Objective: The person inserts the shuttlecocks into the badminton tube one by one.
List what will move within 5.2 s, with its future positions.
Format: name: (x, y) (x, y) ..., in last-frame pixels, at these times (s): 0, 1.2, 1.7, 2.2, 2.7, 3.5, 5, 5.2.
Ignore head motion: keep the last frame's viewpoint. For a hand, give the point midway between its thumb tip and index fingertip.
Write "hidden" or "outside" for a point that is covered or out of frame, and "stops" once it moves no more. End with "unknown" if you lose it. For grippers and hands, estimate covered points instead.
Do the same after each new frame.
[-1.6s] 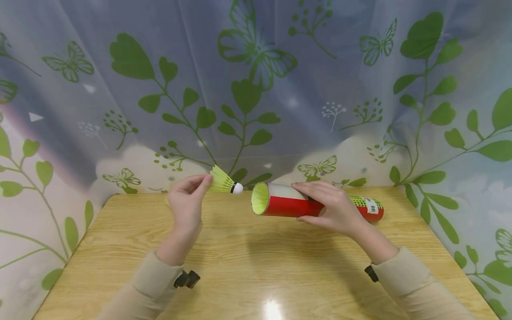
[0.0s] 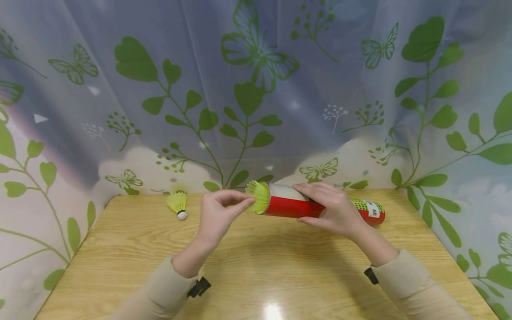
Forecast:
left hand: (253, 198) (263, 203) (263, 206) (245, 204) (216, 207) (188, 207) (174, 195) (175, 196)

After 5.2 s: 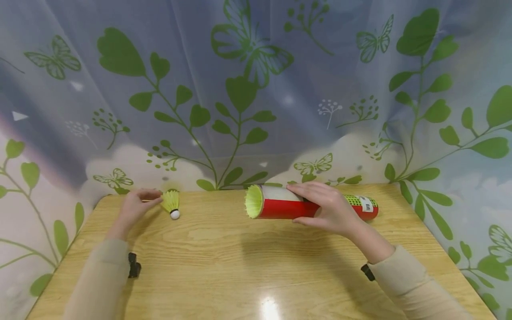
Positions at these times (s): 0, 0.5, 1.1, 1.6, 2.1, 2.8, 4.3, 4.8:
yellow shuttlecock: (170, 203) (173, 203) (174, 205) (184, 203) (196, 199) (220, 195) (251, 209) (251, 206)
left hand: (168, 195) (169, 197) (172, 199) (179, 196) (188, 191) (208, 188) (241, 206) (244, 204)

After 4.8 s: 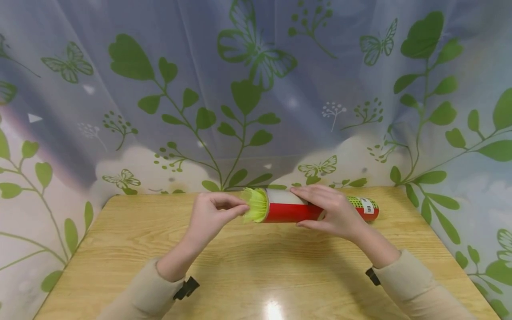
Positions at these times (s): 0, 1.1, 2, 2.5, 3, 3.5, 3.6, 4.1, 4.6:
red badminton tube: (315, 206) (314, 207) (316, 208) (316, 206) (315, 207) (313, 209) (313, 210) (308, 216) (305, 217)
left hand: (248, 204) (260, 207) (262, 212) (254, 212) (240, 212) (227, 214) (225, 214) (217, 218) (211, 218)
right hand: (290, 205) (289, 205) (290, 206) (291, 204) (289, 205) (284, 209) (283, 209) (271, 215) (263, 215)

